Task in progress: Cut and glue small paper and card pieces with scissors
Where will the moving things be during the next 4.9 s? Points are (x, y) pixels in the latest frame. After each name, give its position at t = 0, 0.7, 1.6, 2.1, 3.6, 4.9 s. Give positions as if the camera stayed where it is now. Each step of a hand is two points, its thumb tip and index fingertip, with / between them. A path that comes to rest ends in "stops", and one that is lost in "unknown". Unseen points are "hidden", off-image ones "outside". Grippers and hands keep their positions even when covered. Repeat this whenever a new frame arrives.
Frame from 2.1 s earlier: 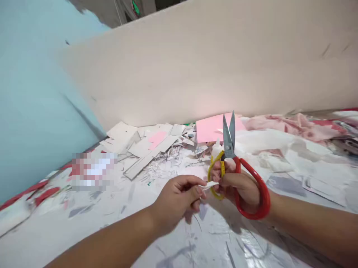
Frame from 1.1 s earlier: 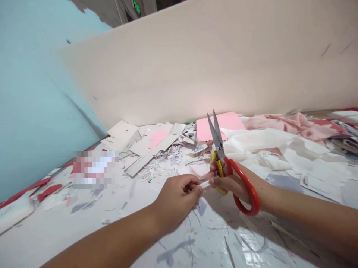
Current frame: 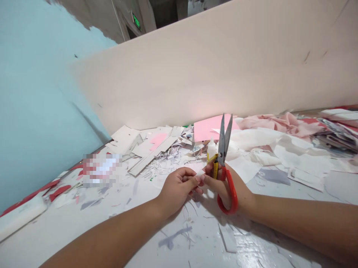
red and yellow handled scissors: (222, 165) (214, 167) (213, 172) (212, 173) (212, 174) (211, 170)
small white paper piece: (200, 177) (197, 179) (182, 164) (181, 166) (181, 163) (201, 187)
left hand: (201, 176)/(197, 178) (197, 171)/(195, 176) (183, 162)/(182, 167) (184, 164)/(183, 169) (183, 163)/(182, 169) (202, 181)/(197, 180)
right hand: (202, 174)/(208, 173) (200, 182)/(205, 175) (208, 187)/(214, 175) (205, 186)/(215, 179) (202, 183)/(220, 185) (197, 179)/(212, 189)

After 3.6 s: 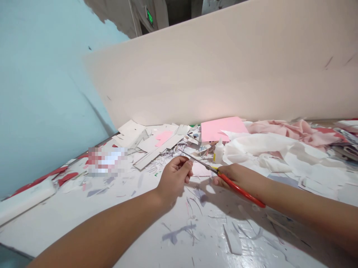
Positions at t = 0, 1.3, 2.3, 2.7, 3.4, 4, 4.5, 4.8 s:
red and yellow handled scissors: (220, 174) (221, 170) (221, 164) (221, 164) (222, 160) (222, 162) (218, 170) (216, 176)
small white paper piece: (190, 161) (209, 186) (201, 175) (208, 186) (200, 177) (192, 165) (190, 153) (191, 153)
left hand: (191, 160)/(189, 166) (211, 180)/(205, 179) (200, 174)/(201, 175) (211, 185)/(203, 171) (203, 171)/(198, 174) (192, 159)/(188, 164) (186, 148)/(183, 154) (187, 150)/(185, 157)
right hand: (209, 182)/(228, 186) (205, 178)/(220, 189) (209, 173)/(215, 175) (210, 185)/(214, 177) (216, 165)/(215, 175) (212, 167)/(215, 176) unknown

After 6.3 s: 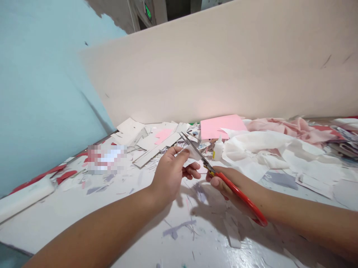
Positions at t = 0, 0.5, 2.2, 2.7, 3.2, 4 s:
small white paper piece: (192, 153) (192, 153) (196, 159) (184, 142) stops
left hand: (189, 149)/(185, 155) (189, 151)/(185, 156) (197, 154)/(193, 162) (186, 139)/(184, 147) stops

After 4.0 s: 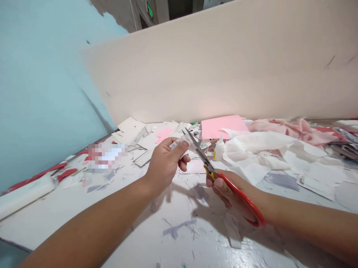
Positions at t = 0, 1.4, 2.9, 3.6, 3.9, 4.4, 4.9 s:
red and yellow handled scissors: (214, 172) (212, 172) (214, 173) (214, 171) (213, 170) (213, 170) (220, 164)
small white paper piece: (183, 142) (181, 143) (180, 141) (188, 149) (188, 148) (188, 149) (191, 151)
left hand: (189, 140)/(184, 147) (187, 140)/(184, 145) (187, 140)/(183, 145) (194, 147)/(190, 152) (194, 147)/(190, 154) (194, 148)/(190, 151) (188, 146)/(190, 152)
right hand: (215, 178)/(211, 190) (207, 179)/(220, 193) (220, 185)/(217, 192) (215, 175)/(214, 189) (212, 175)/(219, 191) (212, 176)/(218, 191) (214, 170)/(214, 183)

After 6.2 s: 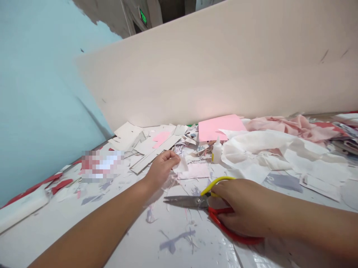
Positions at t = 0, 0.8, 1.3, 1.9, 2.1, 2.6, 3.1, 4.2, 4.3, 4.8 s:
small white paper piece: (181, 165) (176, 163) (182, 170) (185, 175) (187, 177) (186, 177) (182, 168) (187, 170) (187, 170) (178, 162)
small white glue bottle with yellow label: (217, 152) (217, 152) (217, 152) (217, 152) (217, 152) (217, 152) (217, 152) (223, 138) (231, 135) (219, 142)
left hand: (179, 158)/(177, 162) (176, 159)/(174, 165) (179, 160)/(180, 167) (185, 169)/(183, 176) (186, 171)/(185, 177) (185, 170)/(183, 177) (183, 161)/(178, 168) (190, 167)/(182, 167) (189, 165)/(182, 166) (182, 156)/(175, 156)
right hand: (228, 211)/(233, 213) (208, 191)/(198, 178) (207, 190)/(196, 174) (204, 198)/(189, 179) (203, 197)/(189, 181) (202, 195)/(190, 180) (203, 192)/(192, 181) (223, 138)/(228, 132) (230, 130)/(235, 125) (223, 150)/(220, 139)

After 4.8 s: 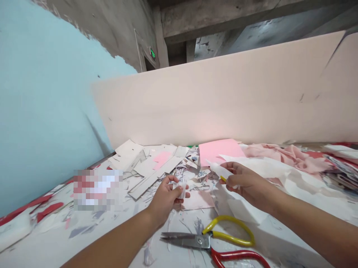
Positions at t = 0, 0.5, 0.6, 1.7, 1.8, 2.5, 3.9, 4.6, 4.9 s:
small white paper piece: (181, 191) (207, 224) (229, 259) outside outside outside outside outside (240, 264)
small white glue bottle with yellow label: (221, 172) (273, 189) (295, 189) (251, 207) (251, 208) (258, 236) (272, 219) (303, 251) (283, 247)
left hand: (185, 184)/(177, 182) (214, 217)/(205, 211) (238, 255)/(229, 236) outside/(242, 234) (231, 259)/(242, 235) (212, 215)/(249, 239) (210, 220)/(238, 228) (211, 224)/(239, 230) (205, 220)/(231, 222)
right hand: (226, 181)/(222, 168) (266, 183)/(269, 181) (294, 179)/(292, 182) (262, 202)/(249, 186) (261, 201)/(248, 186) (261, 236)/(248, 199) (293, 214)/(272, 180) (307, 267)/(302, 203) (294, 261)/(287, 208)

